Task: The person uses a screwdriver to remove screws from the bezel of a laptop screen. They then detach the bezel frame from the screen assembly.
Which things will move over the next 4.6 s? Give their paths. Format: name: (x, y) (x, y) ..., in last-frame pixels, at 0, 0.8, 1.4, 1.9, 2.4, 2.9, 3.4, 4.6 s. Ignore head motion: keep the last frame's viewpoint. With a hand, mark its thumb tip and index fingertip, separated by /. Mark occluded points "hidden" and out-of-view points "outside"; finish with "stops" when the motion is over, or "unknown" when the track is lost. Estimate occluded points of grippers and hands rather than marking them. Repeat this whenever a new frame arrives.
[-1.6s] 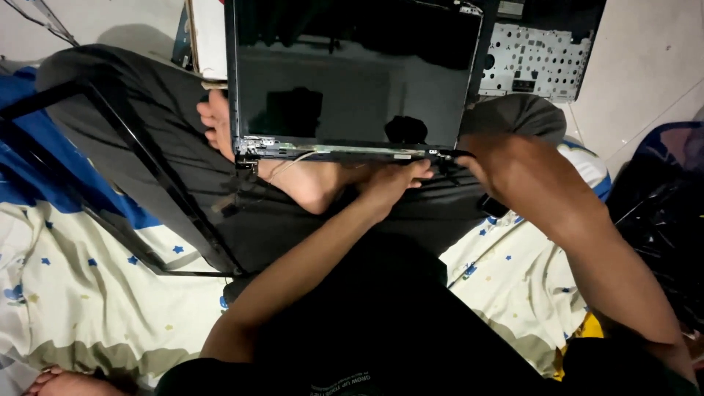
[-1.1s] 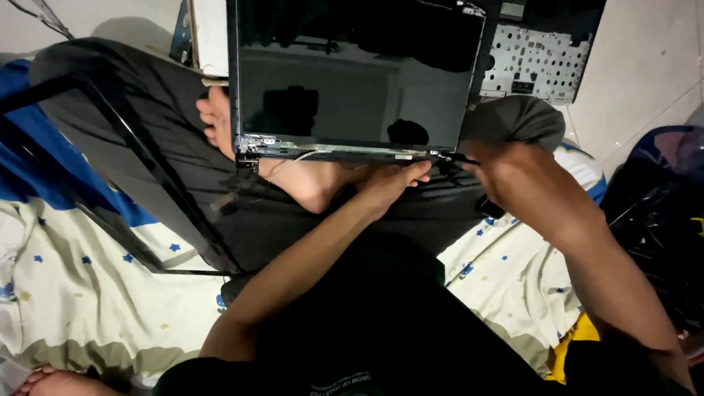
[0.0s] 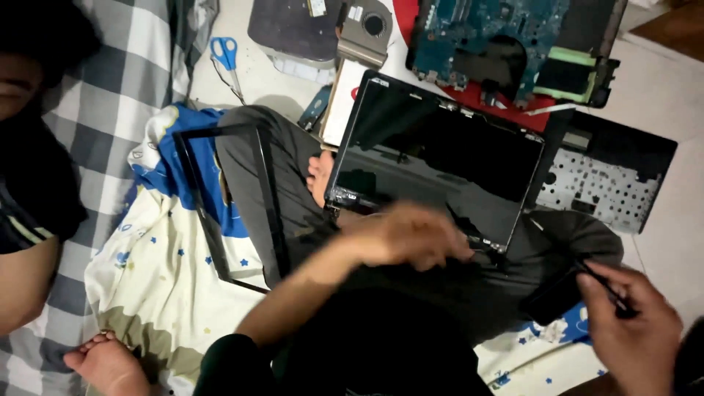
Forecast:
black precision screwdriver: (583, 267) (512, 264) (508, 260) (497, 262) (489, 255) (479, 250) (489, 257) (469, 266)
left hand: (448, 233)/(456, 243) (290, 4)/(293, 6) (357, 34)/(358, 42) (352, 68)/(362, 72) (284, 2)/(286, 5) outside outside (421, 221)/(424, 219)
right hand: (583, 276)/(593, 263) (517, 276)/(520, 260) (514, 271)/(516, 258) (502, 274)/(512, 261) (498, 268)/(503, 255) (490, 264)/(495, 252) (493, 269)/(501, 254) (476, 277)/(476, 261)

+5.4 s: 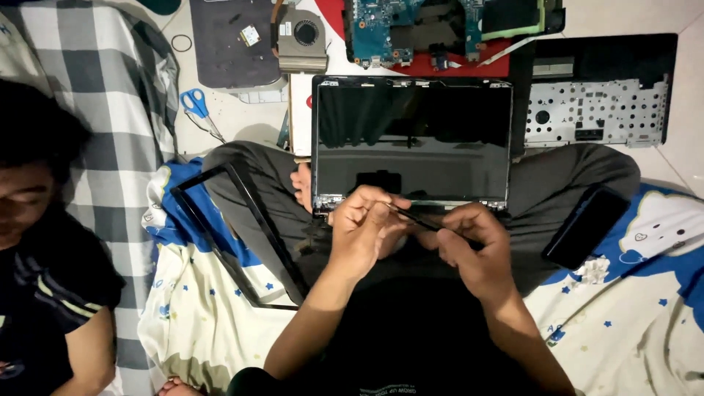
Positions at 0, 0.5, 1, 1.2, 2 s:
black precision screwdriver: (432, 227) (435, 207) (442, 180) (436, 115) (339, 53)
left hand: (383, 202)/(388, 199) (379, 202)/(384, 198) (385, 198)/(383, 177) (373, 196)/(372, 176) (342, 188)/(351, 175)
right hand: (443, 231)/(445, 223) (459, 210)/(451, 202) (462, 178)/(452, 172) (449, 116)/(446, 106) (338, 52)/(340, 46)

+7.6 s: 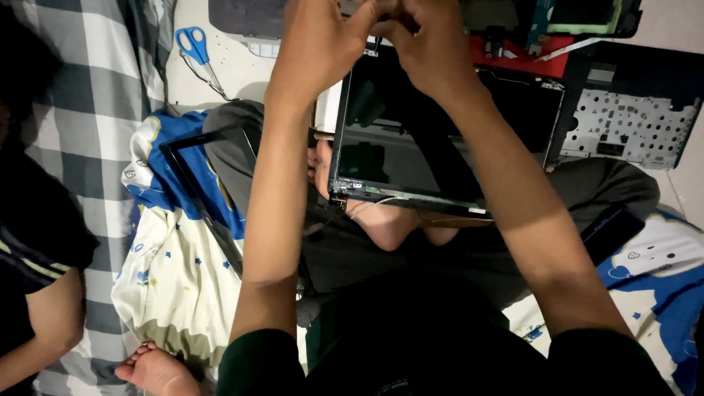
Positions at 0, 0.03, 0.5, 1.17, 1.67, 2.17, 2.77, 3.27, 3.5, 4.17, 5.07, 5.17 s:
black precision screwdriver: (382, 19) (382, 18) (384, 19) (386, 16) (516, 114) (474, 167) (493, 176) (476, 234) (484, 236) (490, 245) (485, 214) (484, 215)
right hand: (375, 23)/(370, 16) (374, 24)/(371, 15) (376, 24)/(368, 17) (372, 20)/(371, 19) (523, 118)/(531, 112) (478, 176)/(488, 167) (498, 189)/(500, 172) (480, 235)/(477, 219) (494, 241)/(488, 230) (499, 256)/(512, 244) (503, 214)/(501, 203) (502, 213)/(501, 202)

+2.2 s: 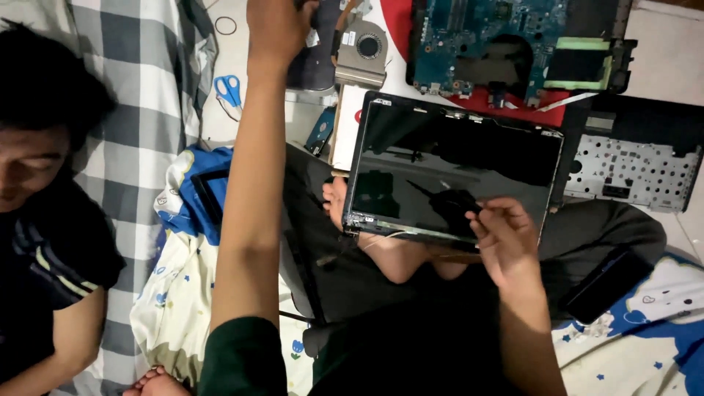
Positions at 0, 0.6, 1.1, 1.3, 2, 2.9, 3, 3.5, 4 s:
black precision screwdriver: (477, 206) (495, 215) (476, 270) (484, 272) (491, 281) (488, 252) (487, 252) (494, 247) (702, 137)
left hand: (311, 0)/outside (383, 78)/(383, 90) (411, 238)/(416, 232) (417, 240)/(423, 235) (424, 249)/(425, 244) (452, 265)/(447, 264) (452, 263)/(446, 260) (462, 267)/(459, 250) (457, 213)/(468, 202)
right hand: (482, 215)/(491, 206) (500, 228)/(502, 212) (481, 271)/(478, 256) (494, 278)/(488, 266) (500, 292)/(512, 281) (505, 252)/(503, 241) (504, 250)/(503, 240) (514, 244)/(508, 238) outside/(703, 121)

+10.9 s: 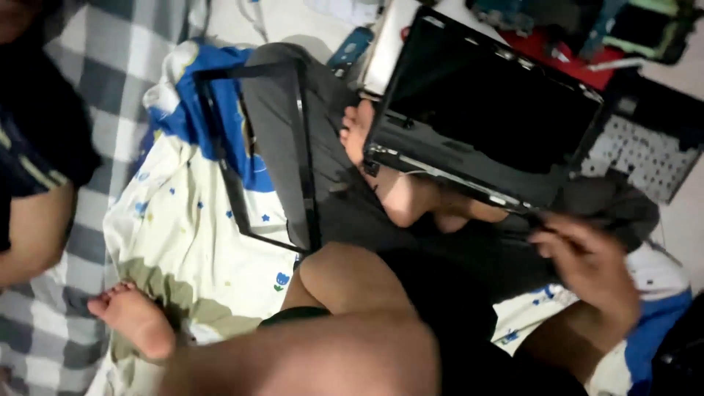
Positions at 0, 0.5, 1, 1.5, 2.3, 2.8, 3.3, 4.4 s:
black precision screwdriver: (544, 223) (455, 221) (437, 138) (388, 34) (384, 67) stops
black laptop screen bezel frame: (255, 156) (255, 156) (255, 156) (255, 156) (255, 156) (259, 153) (233, 90) (406, 87)
left hand: (660, 185)/(687, 159) (582, 250)/(601, 211) (460, 163)/(455, 109) (398, 41)/(400, 5) (290, 75)/(272, 68) (298, 108)/(283, 112) (331, 112)/(306, 99) (472, 234)/(483, 212)
right hand: (547, 235)/(539, 232) (447, 222)/(447, 201) (431, 180)/(442, 153) (595, 232)/(594, 235) (424, 237)/(431, 233) (619, 245)/(663, 256) (617, 245)/(667, 248) (537, 223)/(518, 205)

